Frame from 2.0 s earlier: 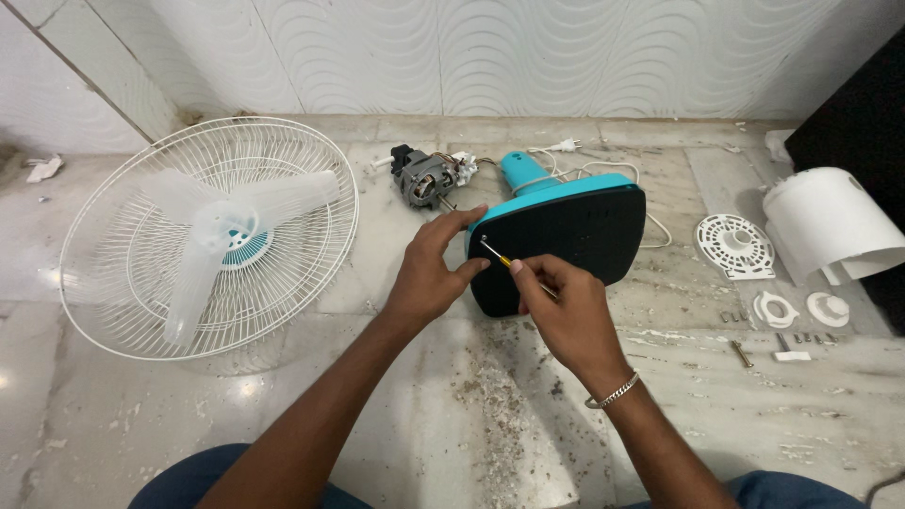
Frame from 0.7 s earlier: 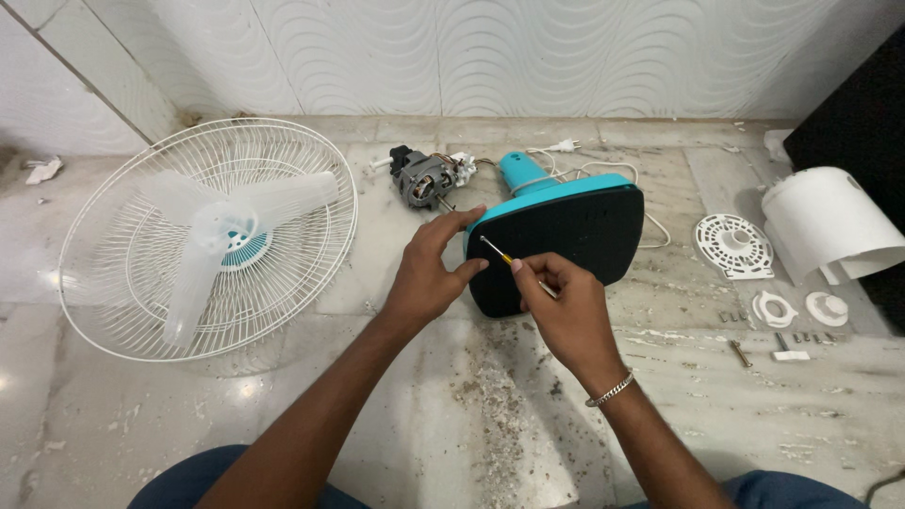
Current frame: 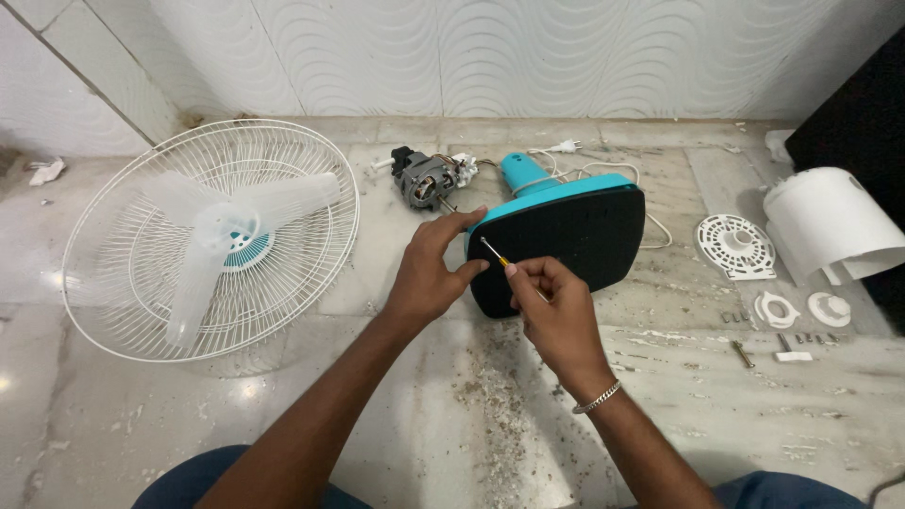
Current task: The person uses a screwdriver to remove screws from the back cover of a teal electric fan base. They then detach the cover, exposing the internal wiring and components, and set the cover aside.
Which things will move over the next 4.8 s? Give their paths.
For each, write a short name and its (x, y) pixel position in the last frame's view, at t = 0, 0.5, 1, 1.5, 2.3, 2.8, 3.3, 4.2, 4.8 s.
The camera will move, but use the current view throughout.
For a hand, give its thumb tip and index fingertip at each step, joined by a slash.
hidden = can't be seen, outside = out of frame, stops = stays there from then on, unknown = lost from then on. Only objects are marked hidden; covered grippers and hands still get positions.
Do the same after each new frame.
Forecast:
right hand: (512, 269)/(508, 280) (510, 280)/(518, 273) (508, 265)/(515, 265) (513, 266)/(513, 270) (521, 275)/(499, 299) (509, 273)/(513, 255) (524, 276)/(525, 252) (515, 273)/(514, 280) (510, 280)/(518, 266)

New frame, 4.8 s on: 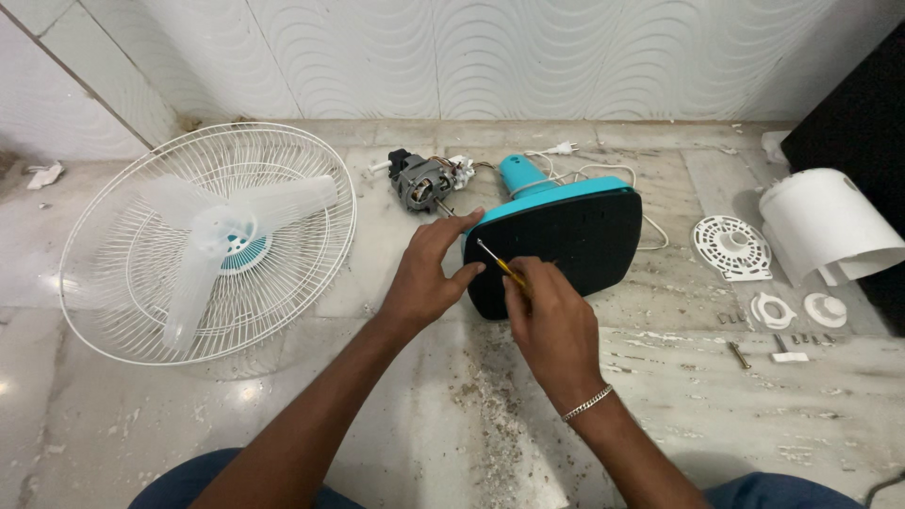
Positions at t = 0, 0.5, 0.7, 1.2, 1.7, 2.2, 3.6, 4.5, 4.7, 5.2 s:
yellow-handled screwdriver: (511, 274) (526, 258) (521, 266) (515, 270) (513, 270) (513, 271) (518, 269) (512, 273) (524, 266) (520, 268)
right hand: (507, 281)/(515, 267) (528, 268)/(535, 253) (518, 268)/(526, 264) (514, 268)/(512, 274) (516, 272)/(505, 282) (513, 272)/(502, 282) (517, 266)/(514, 275) (514, 280)/(513, 261) (535, 270)/(529, 255) (515, 268)/(523, 268)

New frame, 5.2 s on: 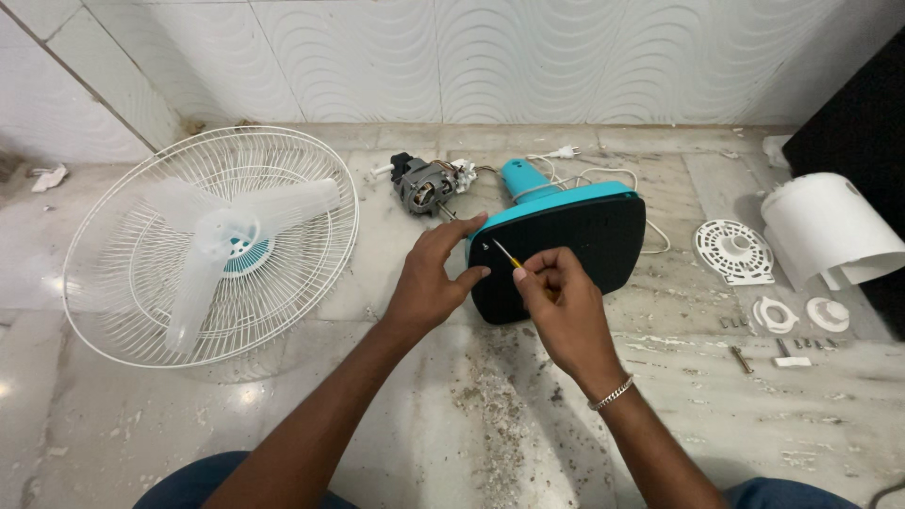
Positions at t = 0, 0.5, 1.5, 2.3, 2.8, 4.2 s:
yellow-handled screwdriver: (523, 271) (516, 278) (562, 278) (631, 349) hidden (640, 346)
small silver screw: (485, 247) (485, 246) (486, 247) (486, 247) (486, 247) (505, 254)
right hand: (518, 271)/(526, 271) (516, 273)/(520, 282) (548, 291)/(566, 270) (620, 343)/(644, 329) (579, 291)/(600, 292) (507, 258)/(515, 249)

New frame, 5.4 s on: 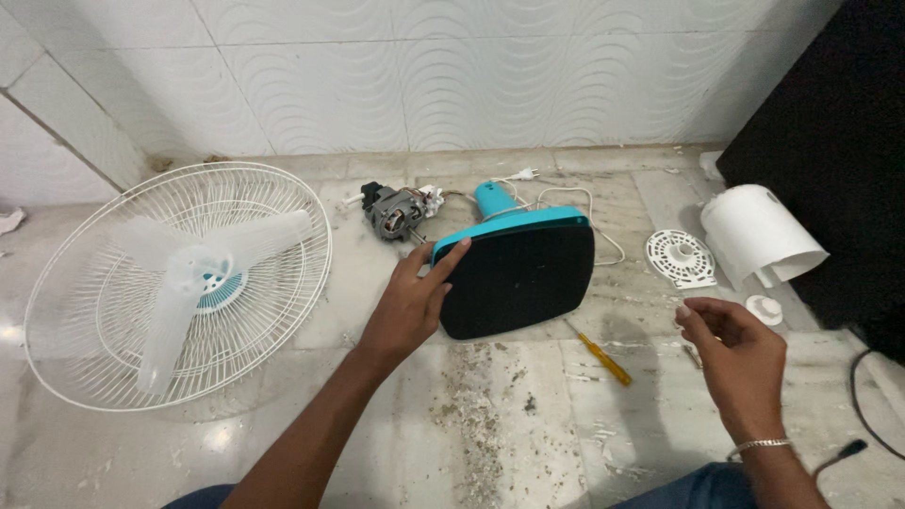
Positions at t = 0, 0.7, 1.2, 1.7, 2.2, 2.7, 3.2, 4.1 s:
black vented base cover: (516, 279) (515, 282) (512, 287) (516, 286) (514, 285) (514, 285) (510, 289) (507, 301)
left hand: (450, 287)/(466, 238) (454, 290)/(465, 239) (459, 298)/(464, 241) (461, 296)/(467, 238) (461, 296)/(466, 239) (460, 295)/(465, 238) (456, 297)/(459, 242) (449, 316)/(417, 252)
right hand: (682, 315)/(688, 304) (724, 297)/(731, 289) (681, 329)/(684, 326) (670, 330)/(682, 324) (668, 329)/(678, 326) (649, 294)/(660, 293) (557, 297)/(583, 283) (583, 313)/(586, 308)

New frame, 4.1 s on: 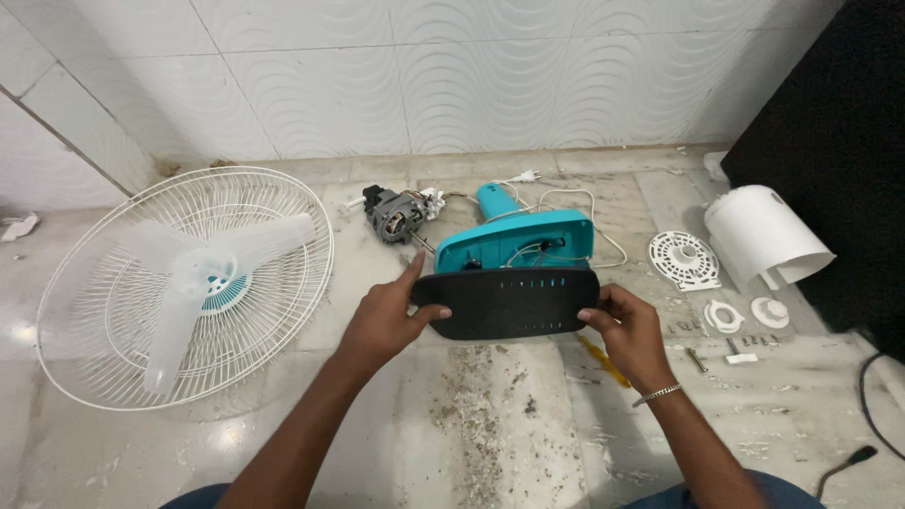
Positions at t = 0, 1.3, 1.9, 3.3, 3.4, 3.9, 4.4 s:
black vented base cover: (506, 303) (486, 395) stops
left hand: (449, 317)/(419, 253) (408, 364)/(411, 321) (433, 302)/(426, 310) (395, 327)/(379, 350) (384, 326)/(375, 347) (395, 332)/(397, 343) (405, 337)/(407, 344)
right hand: (583, 315)/(586, 310) (584, 351)/(550, 333) (571, 308)/(592, 274) (566, 351)/(562, 338) (564, 358)/(562, 343) (550, 364)/(557, 349) (555, 354)/(563, 340)

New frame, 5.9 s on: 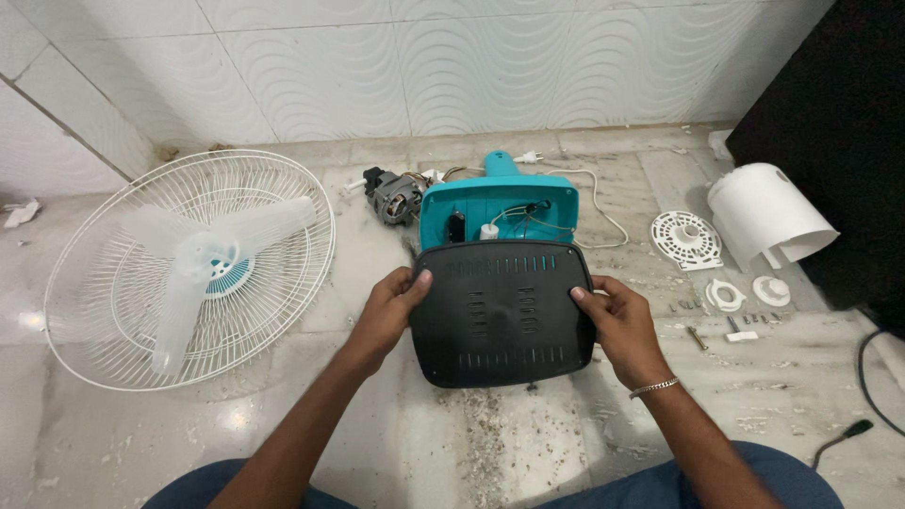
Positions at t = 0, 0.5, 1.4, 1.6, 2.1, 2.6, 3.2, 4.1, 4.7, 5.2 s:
black vented base cover: (502, 312) (503, 312) (503, 295) (506, 306) (497, 300) (530, 291) (531, 270) (560, 264) (685, 181) (657, 166)
left hand: (430, 272)/(430, 293) (460, 308)/(434, 275) (449, 284)/(446, 261) (435, 276)/(445, 265) (414, 271)/(450, 286) (393, 248)/(423, 239) (449, 290)/(457, 282) (477, 312)/(504, 289) (416, 244)/(400, 188) (452, 265)/(427, 202)
right hand: (577, 293)/(571, 287) (551, 316)/(575, 285) (574, 299)/(585, 272) (582, 293)/(581, 272) (605, 277)/(613, 245) (606, 293)/(592, 273) (593, 283)/(594, 274) (595, 350)/(590, 319) (737, 235)/(748, 214) (711, 190)/(708, 193)

